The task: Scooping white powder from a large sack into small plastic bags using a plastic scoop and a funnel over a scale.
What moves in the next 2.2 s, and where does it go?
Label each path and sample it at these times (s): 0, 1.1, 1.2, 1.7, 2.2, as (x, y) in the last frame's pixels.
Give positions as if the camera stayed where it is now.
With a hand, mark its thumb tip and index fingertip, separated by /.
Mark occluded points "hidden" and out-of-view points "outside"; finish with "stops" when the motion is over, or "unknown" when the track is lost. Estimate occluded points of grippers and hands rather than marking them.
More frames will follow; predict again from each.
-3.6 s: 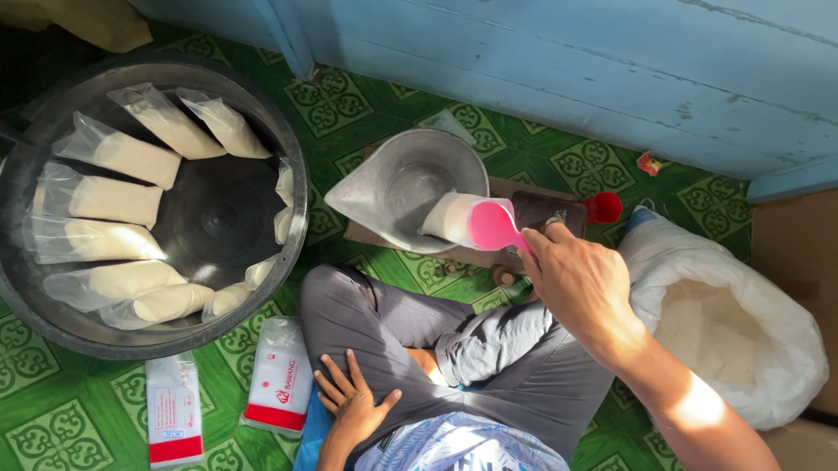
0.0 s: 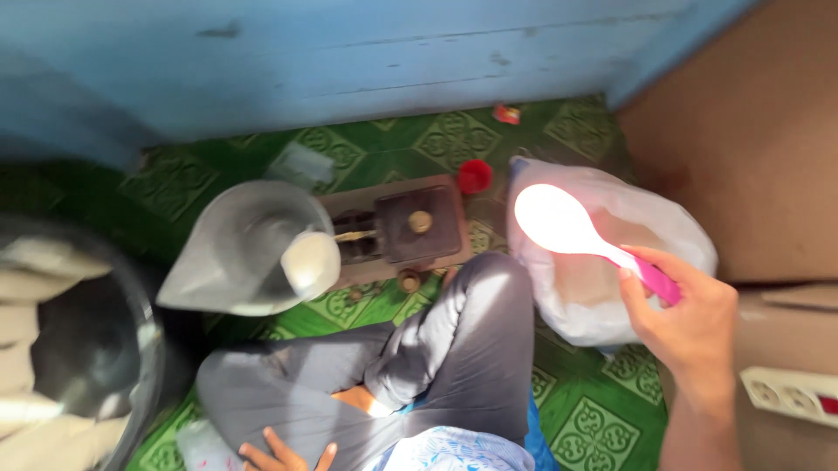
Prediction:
pink plastic scoop: (579, 233) (262, 283) (258, 284) (254, 283) (247, 283)
right hand: (628, 278)/(635, 251) (298, 291)/(296, 265) (290, 288)/(289, 264) (268, 279)/(296, 279) (269, 283)/(290, 274)

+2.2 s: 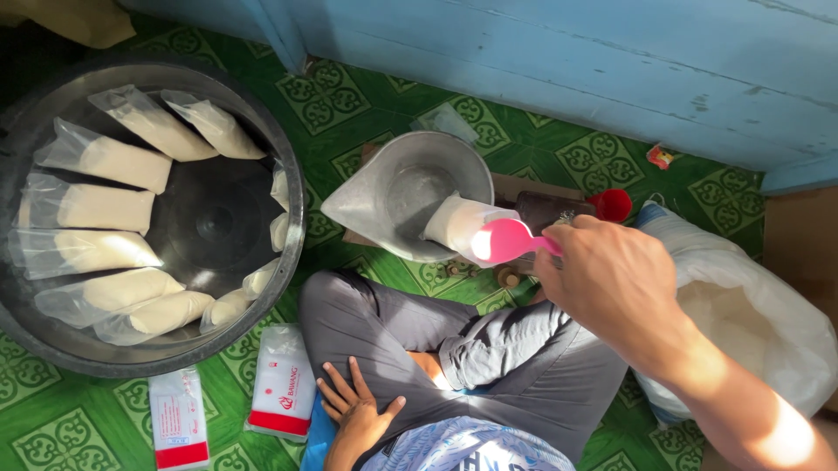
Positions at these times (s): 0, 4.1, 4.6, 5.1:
pink plastic scoop: (516, 241) (774, 343) (804, 344) outside
right hand: (549, 250)/(564, 248) (766, 383)/(776, 373) (807, 389)/(816, 378) outside

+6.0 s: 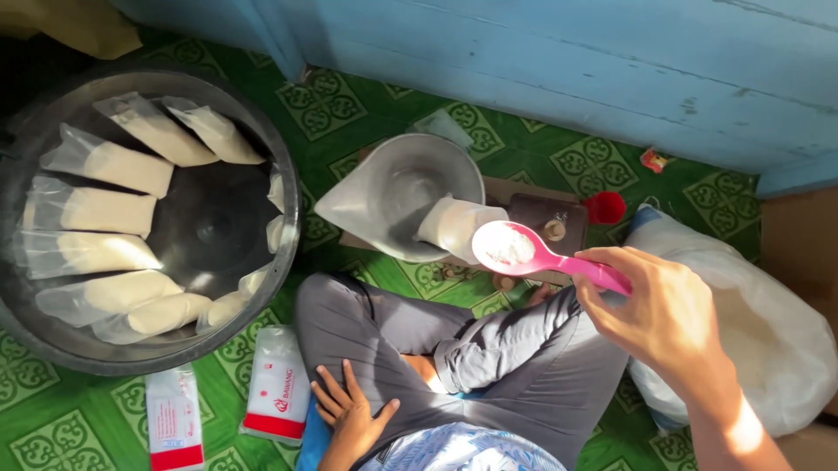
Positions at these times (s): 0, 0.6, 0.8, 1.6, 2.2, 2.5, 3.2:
pink plastic scoop: (532, 255) (492, 239) (485, 241) (485, 242) (487, 233) (491, 229) (513, 239)
right hand: (589, 286)/(591, 257) (534, 263)/(536, 238) (523, 263)/(525, 239) (521, 265)/(526, 243) (528, 252)/(529, 237) (529, 248)/(531, 235) (549, 263)/(548, 239)

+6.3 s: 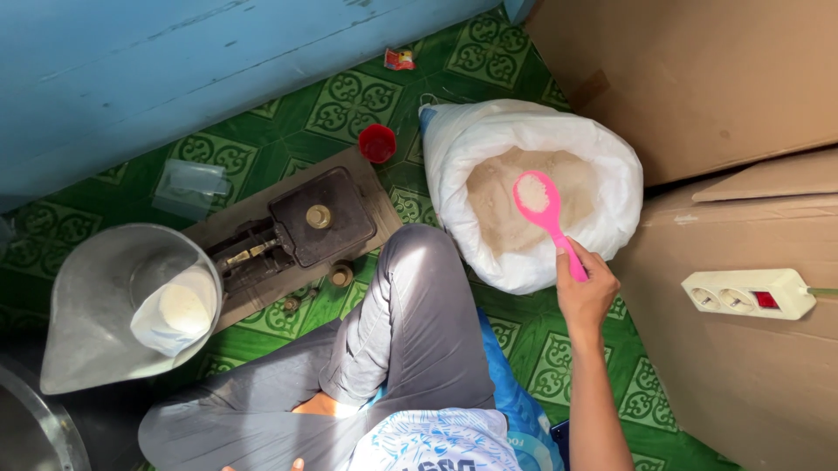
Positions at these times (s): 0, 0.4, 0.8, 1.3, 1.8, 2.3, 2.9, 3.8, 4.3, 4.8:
pink plastic scoop: (545, 215) (499, 227) (307, 308) (101, 423) (59, 423) (59, 422) (72, 415) (73, 423) (61, 412) (68, 419)
right hand: (561, 253)/(565, 240) (544, 271)/(549, 247) (378, 342)/(361, 307) (151, 432)/(130, 405) (93, 428)/(84, 399) (83, 427)/(78, 399) (93, 424)/(94, 392) (88, 430)/(108, 394) (85, 420)/(105, 393) (99, 431)/(108, 399)

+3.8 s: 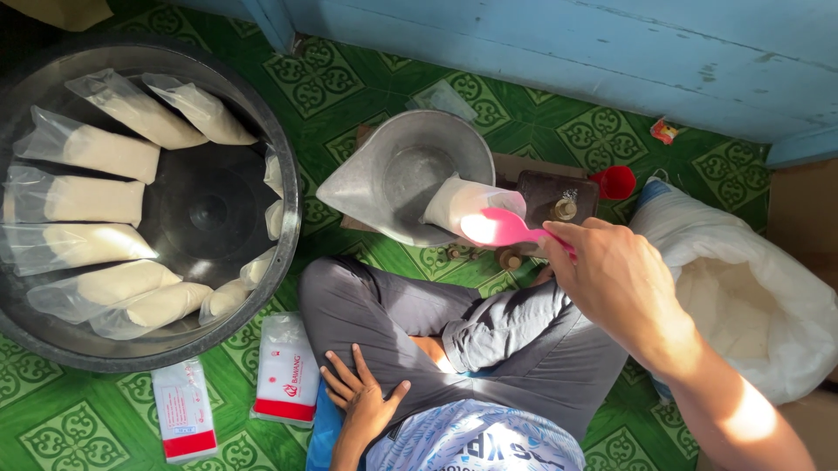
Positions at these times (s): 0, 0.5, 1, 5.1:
pink plastic scoop: (512, 230) (516, 217) (539, 228) outside
right hand: (552, 245)/(552, 229) (557, 238)/(557, 228) (577, 253)/(578, 234) outside

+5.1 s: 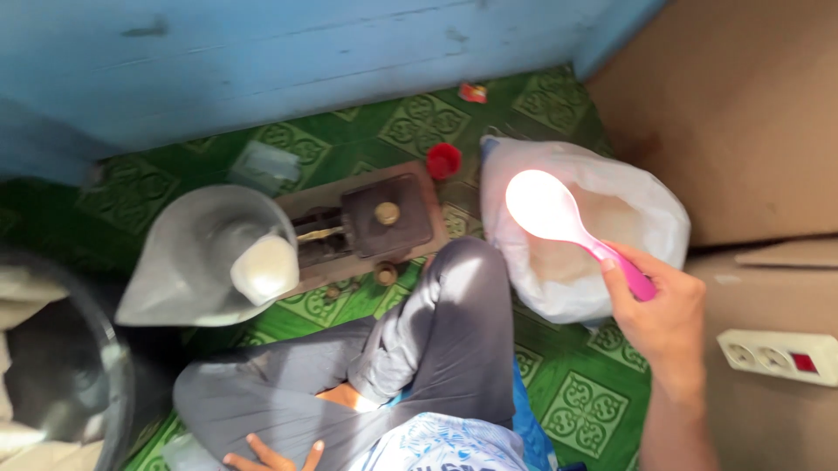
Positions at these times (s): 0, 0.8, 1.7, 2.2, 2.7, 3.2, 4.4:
pink plastic scoop: (566, 222) (281, 304) (215, 307) (211, 301) (204, 310) (203, 312) (480, 227)
right hand: (610, 268)/(614, 247) (328, 317)/(325, 285) (246, 312)/(259, 290) (235, 305)/(256, 287) (236, 319)/(238, 301) (237, 322)/(231, 308) (521, 275)/(526, 245)

